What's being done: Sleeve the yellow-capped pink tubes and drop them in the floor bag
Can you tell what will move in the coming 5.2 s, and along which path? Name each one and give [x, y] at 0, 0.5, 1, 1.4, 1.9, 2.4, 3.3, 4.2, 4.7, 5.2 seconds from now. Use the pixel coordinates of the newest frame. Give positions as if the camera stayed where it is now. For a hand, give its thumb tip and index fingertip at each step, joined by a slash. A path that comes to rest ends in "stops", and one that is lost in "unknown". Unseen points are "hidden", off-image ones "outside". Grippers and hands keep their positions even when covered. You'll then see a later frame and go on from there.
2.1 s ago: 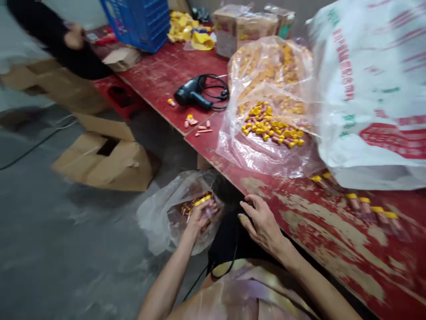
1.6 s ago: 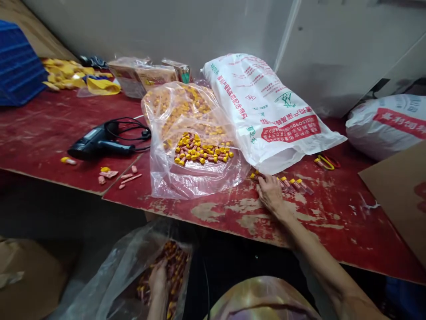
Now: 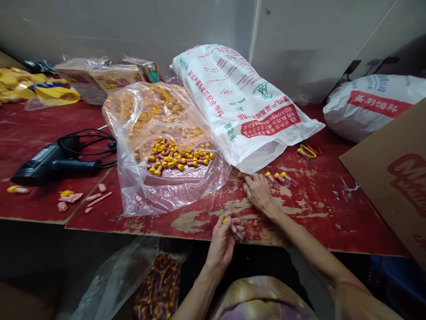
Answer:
yellow-capped pink tube: [232, 228] [229, 230] [231, 227] [230, 230] [231, 231] [236, 227] [233, 233] [208, 234] outside hidden
yellow-capped pink tube: [242, 177] [248, 192] [254, 209] [237, 229] [238, 231] [240, 228] [238, 233] [219, 227] [144, 313] hidden
yellow-capped pink tube: [264, 180] [264, 180] [264, 180] [263, 178] [255, 197] [244, 225] [241, 231] [218, 225] [145, 308] hidden
yellow-capped pink tube: [272, 179] [272, 179] [272, 179] [272, 179] [272, 179] [272, 179] [264, 193] [220, 221] [149, 304] hidden
left hand: [235, 216]/[232, 213] [234, 217]/[232, 214] [237, 215]/[238, 210] [236, 219]/[235, 211] [239, 221]/[238, 212] [245, 216]/[243, 210] [238, 222]/[240, 211] [215, 226]/[212, 215] [135, 289]/[143, 281] unknown
right hand: [245, 185]/[245, 183] [257, 200]/[262, 203] [253, 206]/[255, 209] [259, 183]/[261, 182] [265, 201]/[271, 208] unknown

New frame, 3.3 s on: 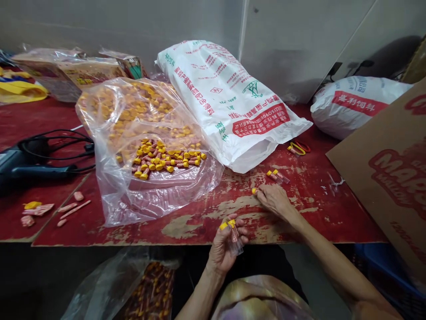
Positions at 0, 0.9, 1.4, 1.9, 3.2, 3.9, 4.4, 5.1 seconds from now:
yellow-capped pink tube: [228, 236] [201, 239] outside hidden hidden hidden hidden hidden
yellow-capped pink tube: [233, 235] [202, 238] outside hidden hidden hidden hidden hidden
yellow-capped pink tube: [236, 233] [207, 232] outside hidden hidden hidden hidden hidden
yellow-capped pink tube: [258, 192] [211, 227] outside hidden hidden hidden hidden hidden
yellow-capped pink tube: [274, 177] [274, 177] [274, 177] [274, 177] [248, 211] [244, 228] [241, 232] [239, 229]
yellow-capped pink tube: [280, 176] [280, 176] [280, 176] [280, 176] [280, 176] [267, 193] hidden hidden
left hand: [233, 224]/[234, 213] [209, 230]/[206, 219] [122, 307]/[131, 296] unknown
right hand: [259, 189]/[261, 193] [219, 233]/[214, 219] outside [208, 238]/[206, 238] [251, 209]/[251, 211] [267, 187]/[271, 193] [260, 196]/[263, 202] [255, 208]/[254, 213]

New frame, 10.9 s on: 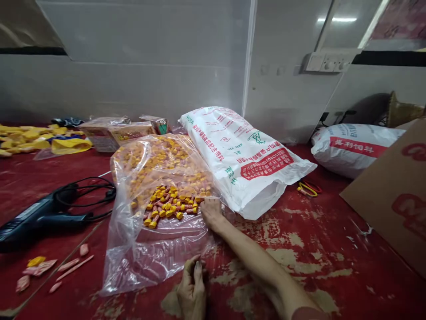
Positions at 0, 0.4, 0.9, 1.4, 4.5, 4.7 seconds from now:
left hand: [200, 263]/[198, 259] [202, 262]/[201, 256] [206, 260]/[205, 254] [206, 261]/[204, 255] [227, 303]/[227, 287] [229, 290]/[231, 280]
right hand: [205, 208]/[203, 209] [219, 230]/[215, 217] [263, 190]/[262, 189] [267, 197]/[266, 192] unknown

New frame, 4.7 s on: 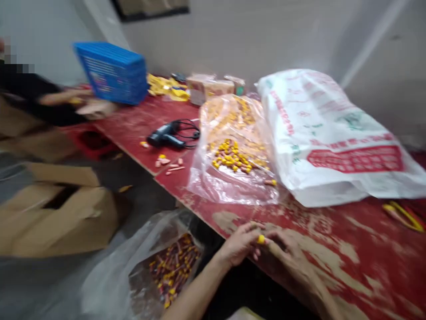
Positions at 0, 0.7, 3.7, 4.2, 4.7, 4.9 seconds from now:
left hand: [266, 235]/[267, 232] [259, 218]/[259, 218] unknown
right hand: [270, 245]/[265, 248] [320, 247]/[319, 251] unknown

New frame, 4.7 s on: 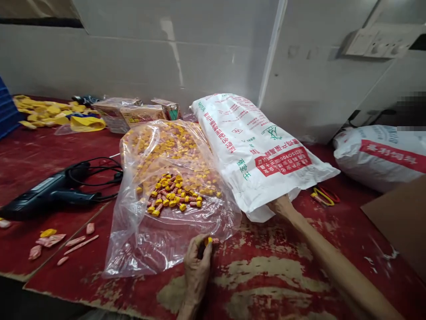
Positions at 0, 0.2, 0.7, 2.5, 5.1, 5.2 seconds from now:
yellow-capped pink tube: [213, 240] [213, 242] [247, 268] [253, 241] stops
yellow-capped pink tube: hidden hidden hidden [198, 236] [260, 232] [260, 232]
left hand: [210, 242]/[208, 237] [212, 244]/[208, 237] [243, 273]/[240, 264] [189, 246]/[191, 239] [201, 236]/[202, 231] [206, 238]/[206, 233]
right hand: [261, 200]/[262, 197] [278, 228]/[271, 220] [259, 279]/[250, 268] unknown

